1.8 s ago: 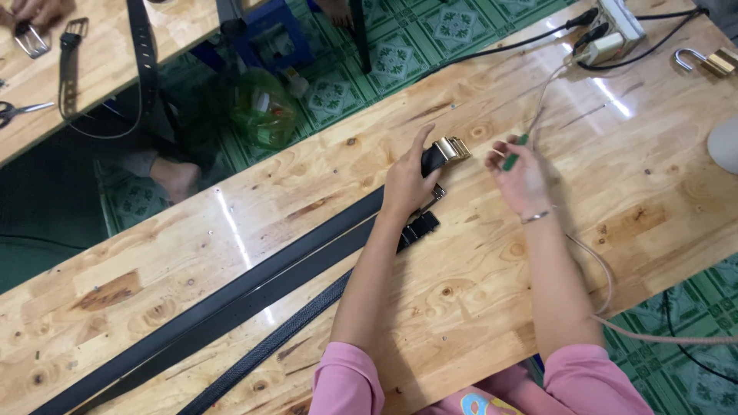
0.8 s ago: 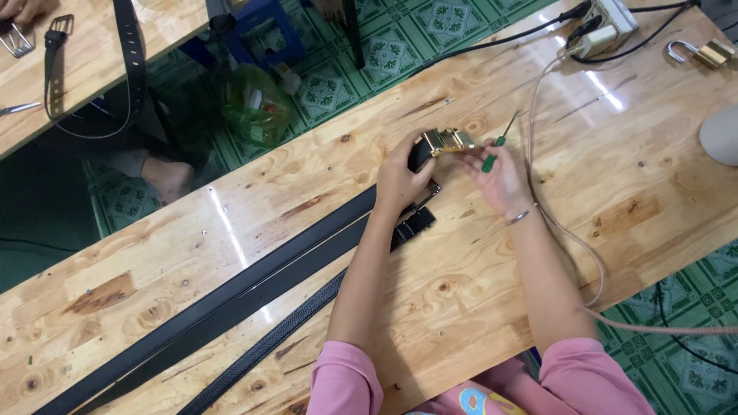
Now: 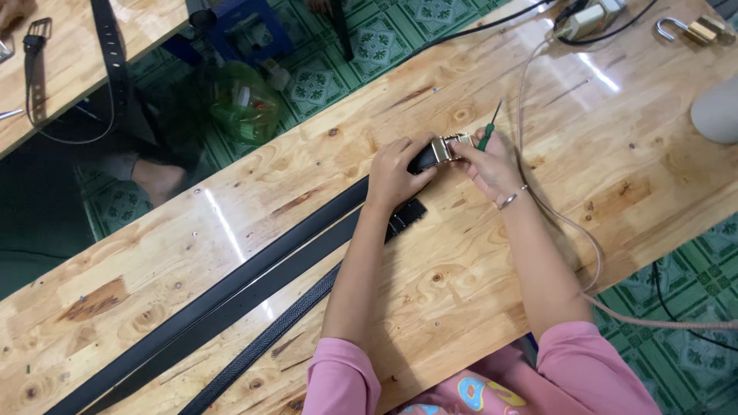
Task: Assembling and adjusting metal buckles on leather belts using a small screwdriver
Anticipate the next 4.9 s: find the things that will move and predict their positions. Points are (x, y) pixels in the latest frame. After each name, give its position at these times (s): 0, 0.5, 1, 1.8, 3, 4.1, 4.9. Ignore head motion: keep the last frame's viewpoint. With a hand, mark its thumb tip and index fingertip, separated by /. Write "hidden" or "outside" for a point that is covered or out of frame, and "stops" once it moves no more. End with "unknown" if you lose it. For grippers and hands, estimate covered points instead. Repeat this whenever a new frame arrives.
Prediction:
green-handled screwdriver: (489, 128) (490, 126) (489, 126) (487, 124) (485, 125) (516, 120) (476, 129)
left hand: (435, 169)/(432, 137) (438, 168)/(435, 135) (436, 166)/(435, 134) (434, 163)/(432, 130) (434, 164)/(431, 132) (426, 161)/(424, 125) (435, 152)/(416, 128)
right hand: (454, 144)/(476, 133) (456, 141)/(475, 133) (456, 142)/(475, 136) (465, 138)/(477, 135) (459, 143)/(473, 136) (489, 128)/(502, 130) (474, 127)/(476, 124)

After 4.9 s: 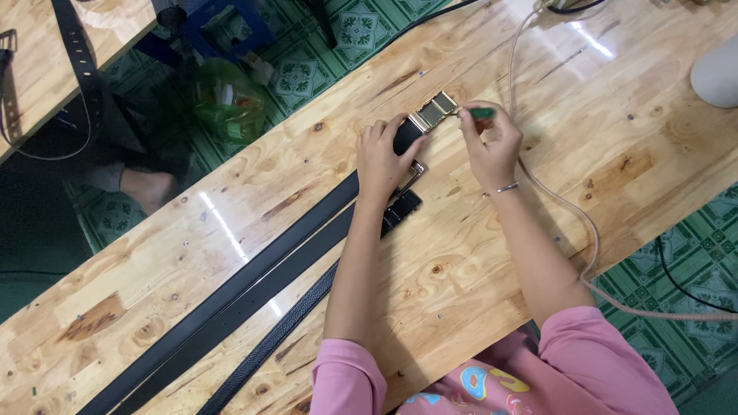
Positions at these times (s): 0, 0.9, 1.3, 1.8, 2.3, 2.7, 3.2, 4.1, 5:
green-handled screwdriver: (467, 112) (461, 121) (454, 137) (447, 143) (438, 144) (432, 144) (427, 145) (439, 135) (432, 126)
left hand: (426, 139)/(404, 116) (425, 135)/(404, 121) (422, 131)/(404, 119) (419, 131)/(401, 110) (413, 126)/(398, 109) (407, 123)/(394, 107) (401, 122)/(395, 110) (424, 131)/(397, 104) (411, 123)/(385, 102)
right hand: (464, 110)/(467, 106) (467, 112)/(462, 117) (459, 124)/(460, 138) (450, 138)/(445, 133) (441, 145)/(435, 135) (432, 148)/(430, 136) (425, 151)/(423, 142) (439, 132)/(435, 125) (441, 127)/(436, 115)

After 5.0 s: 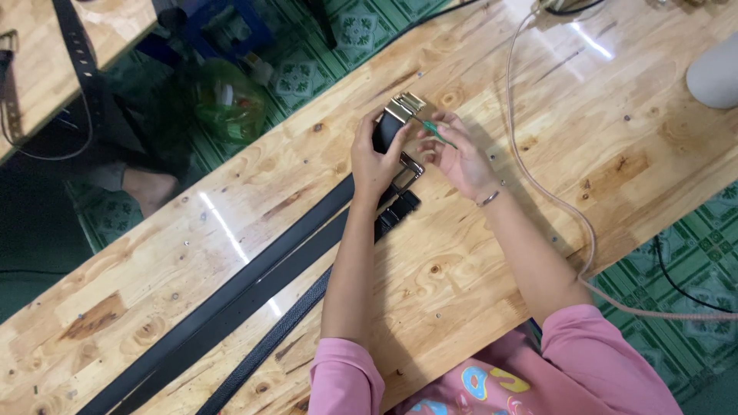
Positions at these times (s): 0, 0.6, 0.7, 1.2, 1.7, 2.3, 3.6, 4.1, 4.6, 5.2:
black belt with gold buckle: (265, 252) (268, 251) (269, 251) (268, 251) (269, 251) (272, 251) (261, 256) (256, 264) (250, 270) (246, 272)
left hand: (409, 125)/(384, 104) (418, 131)/(396, 108) (417, 131)/(396, 107) (419, 132)/(397, 108) (418, 130)/(394, 106) (420, 127)/(394, 104) (420, 134)/(403, 105) stops

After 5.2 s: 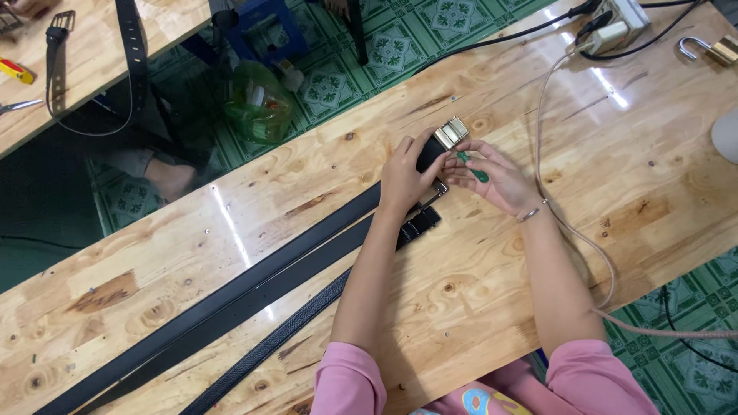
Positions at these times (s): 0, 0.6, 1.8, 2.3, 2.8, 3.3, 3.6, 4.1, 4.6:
black belt with gold buckle: (265, 267) (251, 275) (250, 277) (262, 270) (274, 259) (278, 255) (278, 254) (278, 256) (270, 264)
green-handled screwdriver: (465, 160) (463, 156) (462, 151) (463, 154) (462, 156) (461, 156) (461, 156) (461, 157) (527, 136)
left hand: (447, 156)/(436, 128) (446, 158)/(436, 128) (448, 152)/(430, 127) (454, 156)/(436, 130) (453, 154)/(435, 130) (452, 156)/(434, 132) (451, 151)/(432, 128) (451, 151)/(430, 124) (428, 153)/(423, 118)
right hand: (467, 163)/(458, 147) (467, 161)/(458, 146) (472, 145)/(455, 159) (478, 145)/(457, 165) (474, 148)/(454, 165) (472, 149)/(451, 165) (469, 149)/(450, 162) (470, 152)/(450, 163) (513, 137)/(490, 145)

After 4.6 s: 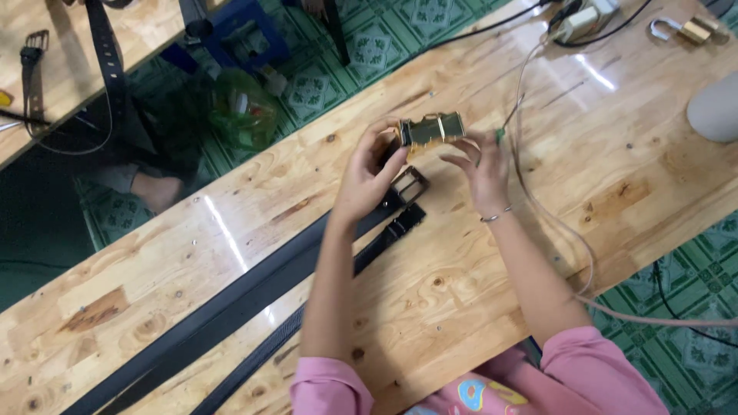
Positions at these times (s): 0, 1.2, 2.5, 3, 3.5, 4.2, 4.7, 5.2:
black belt with gold buckle: (254, 274) (201, 310) (215, 297) (205, 307) (199, 315) (209, 307) (221, 304) (224, 305)
green-handled screwdriver: (503, 129) (541, 319) (548, 303) (532, 227) (519, 209) (523, 223) (541, 250) (549, 250)
left hand: (405, 152)/(397, 118) (379, 320)/(376, 297) (346, 311)/(381, 326) (370, 320)/(386, 317) (374, 320)/(382, 322) (378, 322)/(354, 283) (390, 325)/(384, 272) (401, 347)/(404, 291)
right hand: (489, 131)/(468, 140) (475, 318)/(488, 314) (486, 319)/(497, 309) (473, 251)/(481, 247) (475, 239)/(471, 233) (467, 246)/(471, 244) (469, 256)/(487, 254) (470, 261)/(490, 258)

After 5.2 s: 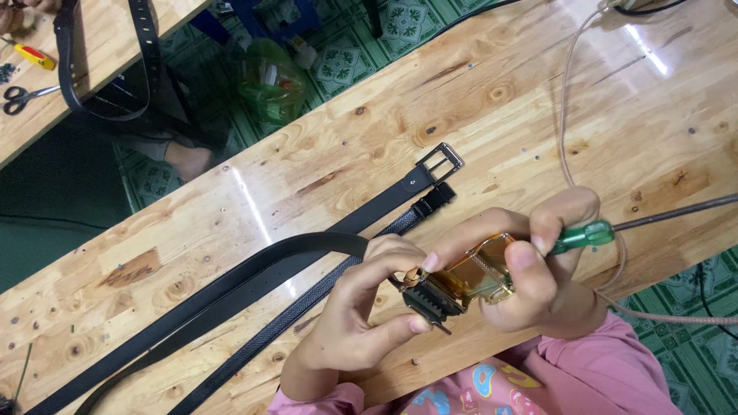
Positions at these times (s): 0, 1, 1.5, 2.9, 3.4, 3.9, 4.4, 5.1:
black belt with gold buckle: (251, 266) (248, 266) (251, 265) (272, 240) (273, 202) (256, 274) (257, 263) (257, 263)
green-handled screwdriver: (609, 231) (590, 241) (535, 203) (517, 55) (598, 16) (467, 93) (448, 121) (448, 126)
black belt with pin buckle: (251, 290) (251, 290) (251, 290) (251, 290) (251, 290) (251, 290) (218, 323) (224, 299)
left hand: (428, 323)/(434, 267) (432, 328)/(430, 288) (432, 292)/(421, 265) unknown
right hand: (513, 238)/(536, 236) (510, 260)/(521, 255) (476, 224)/(497, 220) (493, 64)/(504, 57) (562, 21)/(601, 1) (461, 112)/(460, 108) (453, 139)/(442, 126) (456, 141)/(455, 127)

